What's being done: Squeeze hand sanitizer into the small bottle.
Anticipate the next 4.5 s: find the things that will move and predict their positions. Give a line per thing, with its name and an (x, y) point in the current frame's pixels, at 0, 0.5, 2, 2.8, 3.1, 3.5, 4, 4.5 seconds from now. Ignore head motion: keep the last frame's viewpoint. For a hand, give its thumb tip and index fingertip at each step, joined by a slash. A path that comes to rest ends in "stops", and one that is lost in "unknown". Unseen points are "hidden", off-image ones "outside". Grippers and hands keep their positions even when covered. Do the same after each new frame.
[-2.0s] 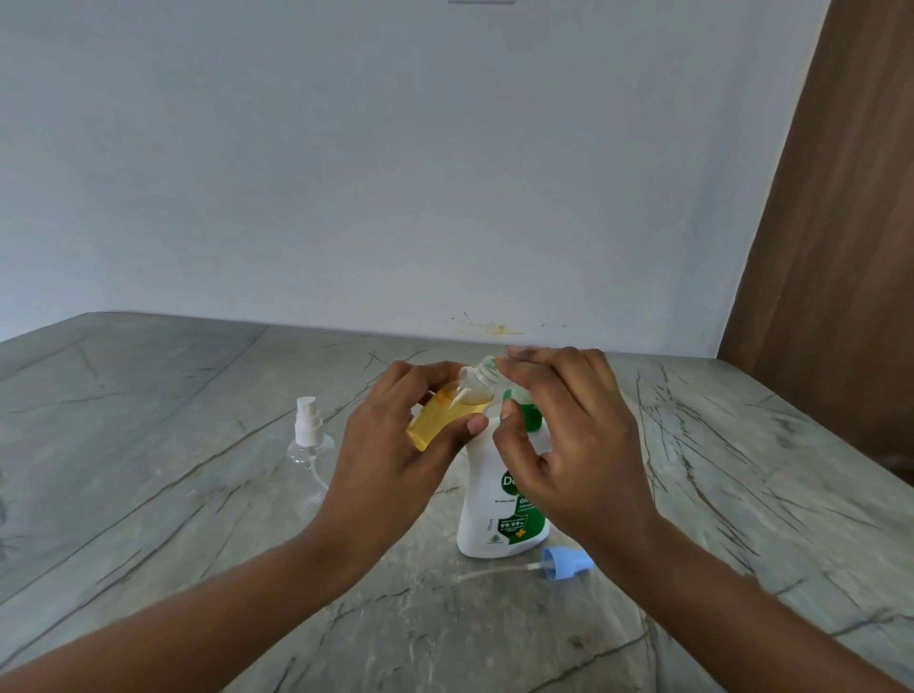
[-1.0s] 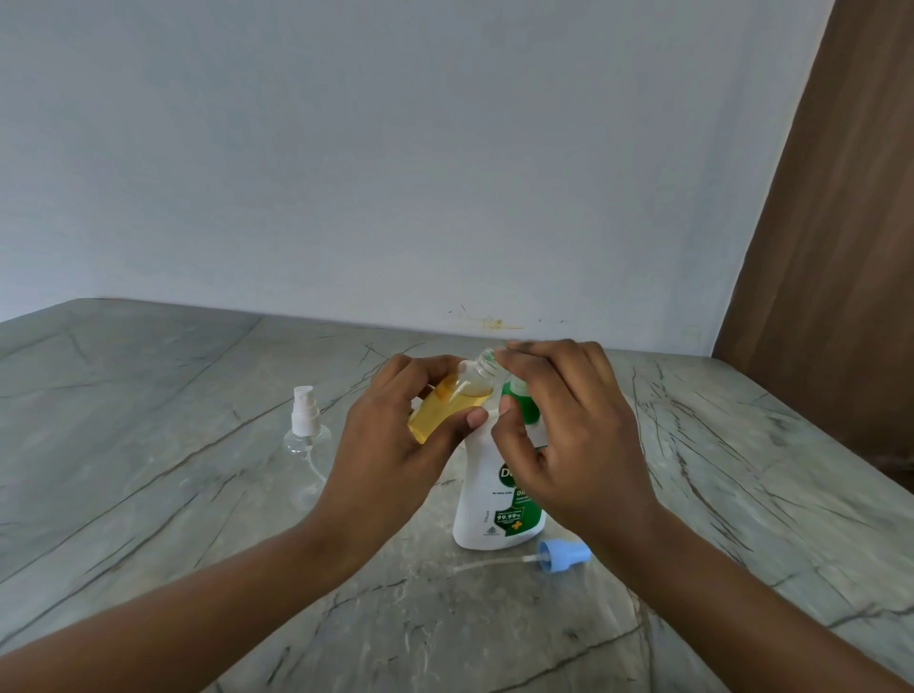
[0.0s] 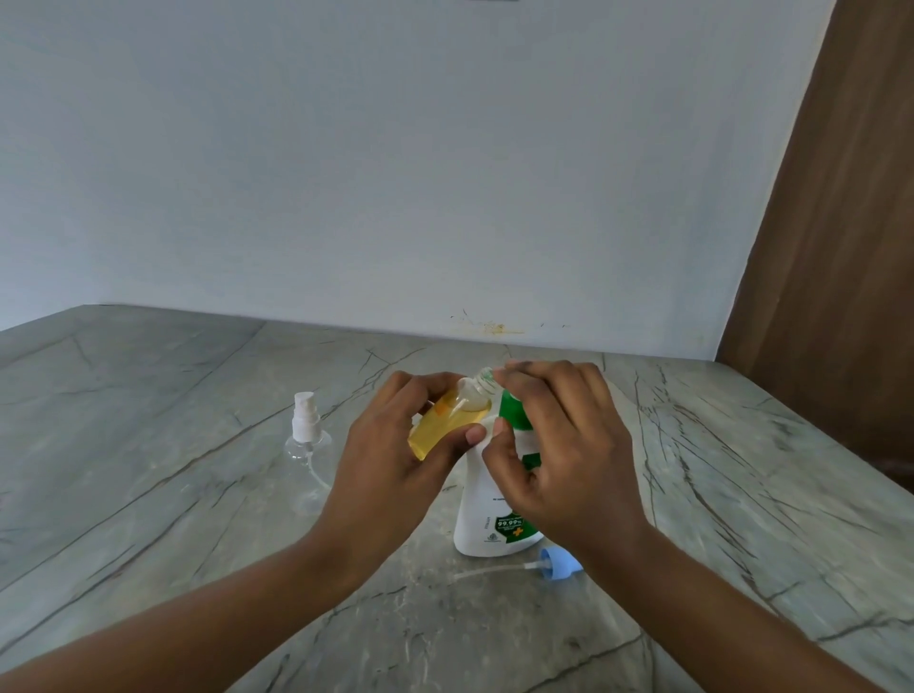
left hand: (484, 427)/(468, 380) (483, 412)/(467, 365) (482, 409)/(467, 370) (481, 423)/(466, 382) (482, 417)/(467, 380) (481, 410)/(466, 371) (484, 407)/(467, 371) (482, 422)/(466, 382)
right hand: (503, 405)/(504, 369) (511, 381)/(507, 353) (511, 381)/(506, 356) (510, 389)/(504, 368) (505, 391)/(502, 368) (508, 384)/(504, 359) (509, 393)/(506, 357) (506, 396)/(503, 369)

